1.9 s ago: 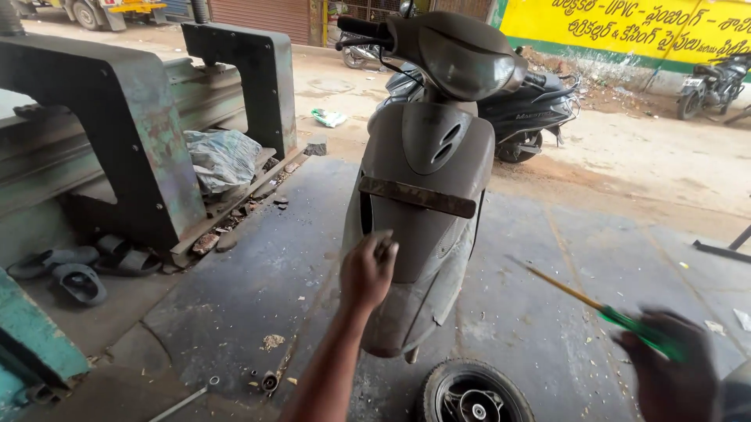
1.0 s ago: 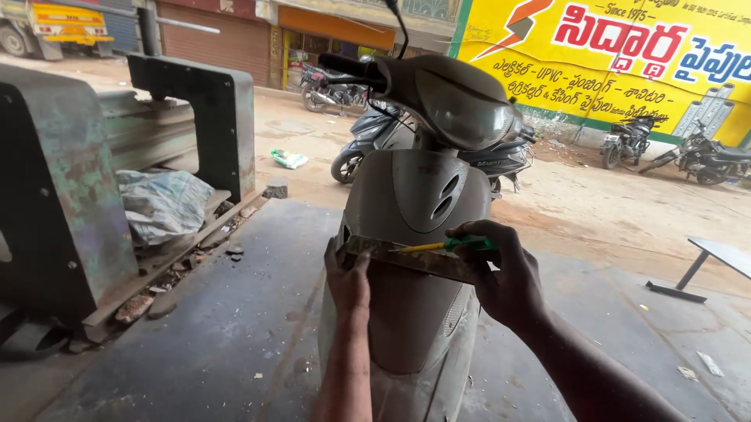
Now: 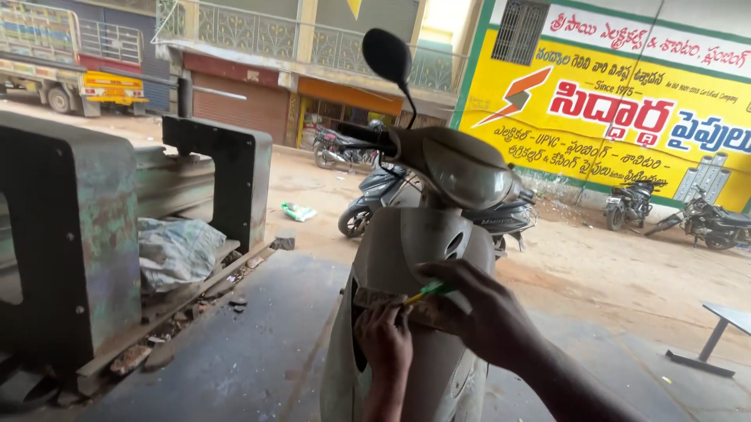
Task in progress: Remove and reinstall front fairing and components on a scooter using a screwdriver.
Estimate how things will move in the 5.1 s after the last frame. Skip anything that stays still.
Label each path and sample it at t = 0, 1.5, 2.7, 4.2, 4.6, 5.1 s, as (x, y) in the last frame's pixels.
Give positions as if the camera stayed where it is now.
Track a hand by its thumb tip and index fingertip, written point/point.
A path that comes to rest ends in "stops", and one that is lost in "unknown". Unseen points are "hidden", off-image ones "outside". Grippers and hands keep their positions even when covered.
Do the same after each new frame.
green-handled screwdriver with yellow shaft: (421, 294) (428, 340) (434, 304) (430, 290) (426, 296) (442, 293)
left hand: (407, 307)/(402, 297) (414, 313)/(411, 302) (404, 312)/(400, 305) (433, 313)/(425, 308) (436, 316)/(432, 304) (437, 314)/(435, 295)
right hand: (435, 308)/(427, 265) outside (453, 273)/(441, 300) (414, 316)/(419, 291) (428, 311)/(425, 296) (437, 312)/(432, 290)

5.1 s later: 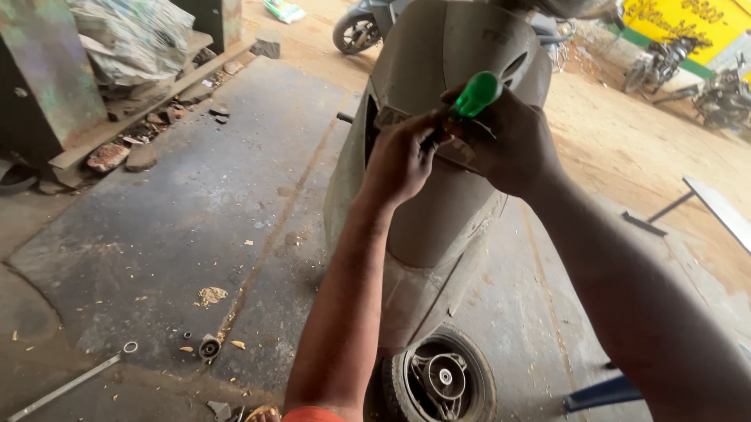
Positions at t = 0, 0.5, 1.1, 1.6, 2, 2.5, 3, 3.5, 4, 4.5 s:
green-handled screwdriver with yellow shaft: (462, 110) (477, 108) (463, 114) (448, 117) (471, 118) (538, 113) (574, 135) (543, 157) (550, 166) (544, 172)
left hand: (447, 136)/(450, 113) (455, 137)/(452, 116) (450, 131)/(439, 121) (440, 137)/(443, 106) (429, 153)/(423, 130) (425, 140)/(417, 135) (417, 132)/(420, 121) (495, 173)/(485, 154) (484, 174)/(486, 160) (475, 169)/(480, 162)
right hand: (454, 131)/(454, 104) (458, 135)/(460, 105) (443, 137)/(448, 107) (432, 142)/(436, 109) (447, 137)/(454, 118) (505, 125)/(515, 106) (539, 147)/(553, 130) (523, 161)/(519, 150) (516, 171)/(525, 157) (520, 172)/(551, 146)

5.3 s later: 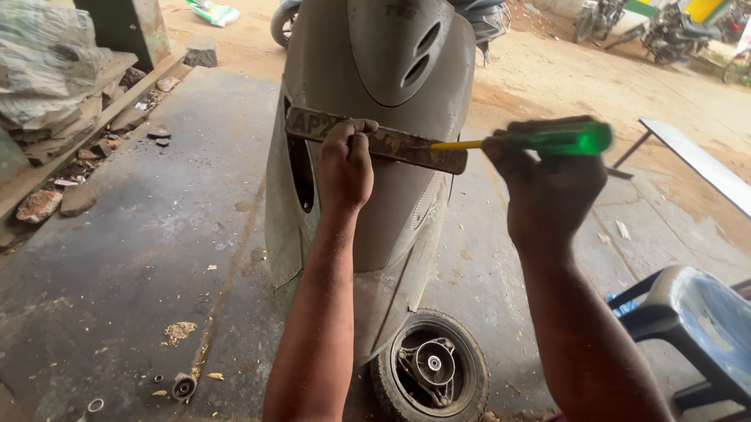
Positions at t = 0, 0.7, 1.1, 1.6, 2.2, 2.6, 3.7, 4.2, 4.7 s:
green-handled screwdriver with yellow shaft: (493, 143) (457, 133) (487, 155) (492, 121) (482, 133) (478, 133) (496, 99) (496, 105) (500, 107)
rusty narrow license plate: (378, 141) (366, 134) (380, 143) (388, 134) (403, 161) (391, 160) (377, 150) stops
left hand: (356, 132)/(372, 126) (392, 145)/(406, 125) (438, 152)/(437, 142) (398, 130)/(399, 124) (419, 174)/(402, 130) (413, 161)/(399, 129) (409, 141)/(401, 126) (415, 153)/(398, 124) (414, 156)/(398, 125)
right hand: (486, 141)/(511, 132) (433, 140)/(462, 121) (582, 140)/(517, 144) (600, 78)/(540, 130) (577, 97)/(546, 117) (562, 97)/(528, 121) (607, 42)/(568, 89) (599, 31)/(565, 69) (617, 42)/(574, 53)

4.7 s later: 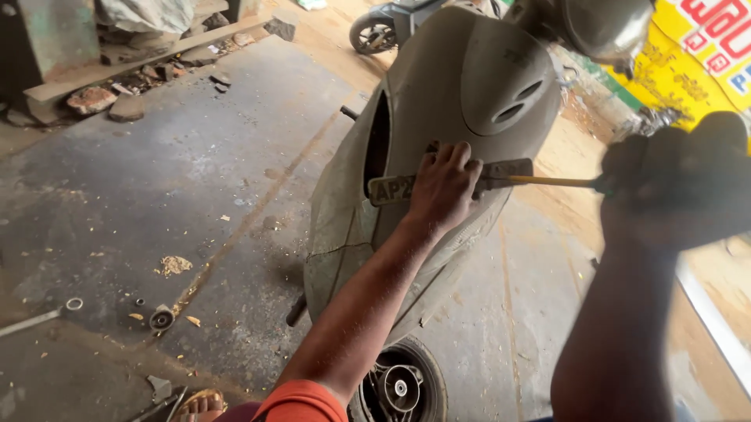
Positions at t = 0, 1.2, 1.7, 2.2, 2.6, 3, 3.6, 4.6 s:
green-handled screwdriver with yellow shaft: (594, 184) (578, 183) (582, 184) (551, 206) (538, 277) (520, 272) (521, 271) (485, 247)
left hand: (477, 197)/(474, 164) (480, 185)/(483, 170) (478, 183)/(481, 169) (477, 183)/(480, 169) (480, 185)/(476, 174) (478, 184)/(481, 175) (480, 182)/(476, 174) (474, 176)/(475, 163)
right hand: (732, 168)/(687, 163) (696, 178)/(649, 180) (687, 205)/(641, 204) (680, 222)/(639, 239) (594, 248)/(568, 270) (548, 231)/(528, 250) (549, 228)/(531, 248) (508, 170)/(501, 174)

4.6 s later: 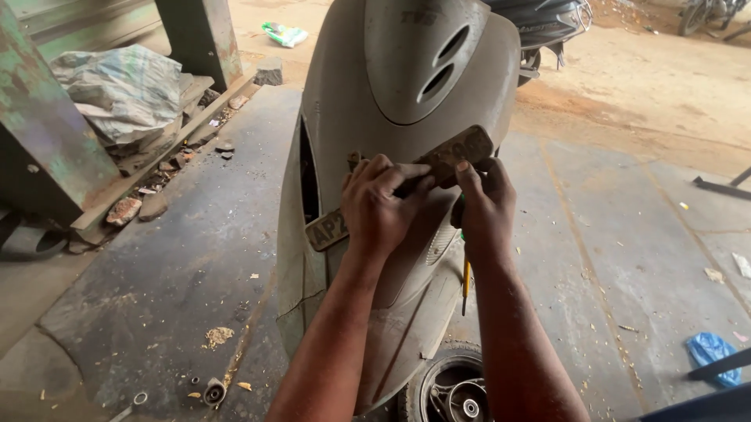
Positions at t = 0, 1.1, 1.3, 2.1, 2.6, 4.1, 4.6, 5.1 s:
green-handled screwdriver with yellow shaft: (467, 256) (468, 260) (469, 260) (494, 260) (583, 396) outside outside outside
rusty narrow license plate: (401, 188) (405, 191) (405, 191) (415, 208) (483, 294) outside outside outside
left hand: (428, 182)/(423, 168) (432, 186)/(424, 166) (431, 185)/(425, 174) (449, 200)/(435, 195) (504, 299)/(479, 266) outside outside outside
right hand: (464, 163)/(462, 168) (466, 169)/(463, 171) (466, 167)/(463, 172) (492, 195)/(484, 188) (565, 311)/(549, 294) outside outside outside

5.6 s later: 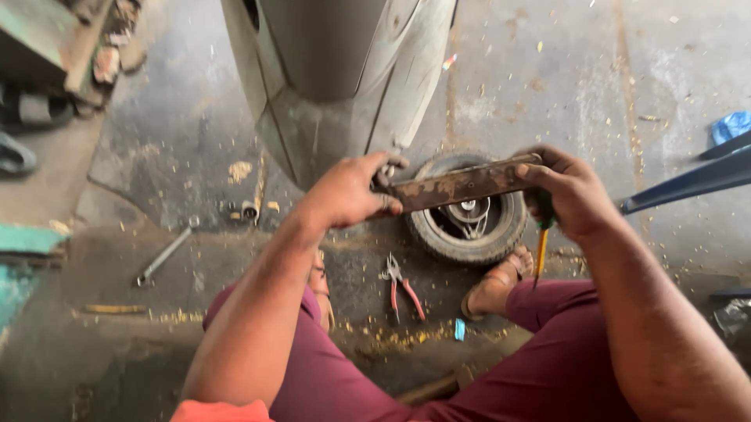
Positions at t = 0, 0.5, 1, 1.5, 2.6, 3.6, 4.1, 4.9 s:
green-handled screwdriver with yellow shaft: (544, 227) (513, 256) (417, 267) hidden (303, 99) (283, 93) (244, 67) (251, 93)
rusty narrow license plate: (441, 190) (414, 247) hidden hidden (248, 278) stops
left hand: (398, 213)/(402, 163) (390, 236)/(384, 190) (370, 220)/(358, 185) (370, 222)/(358, 185) (297, 67)/(312, 19) (278, 66)/(289, 15) (249, 92)/(261, 33) (236, 135)/(270, 100)
right hand: (522, 169)/(513, 164) (457, 245)/(453, 241) (395, 249)/(392, 243) (398, 245)/(405, 239) (266, 221)/(300, 208) (248, 204)/(293, 199) (198, 192)/(213, 178) (186, 217)/(216, 196)

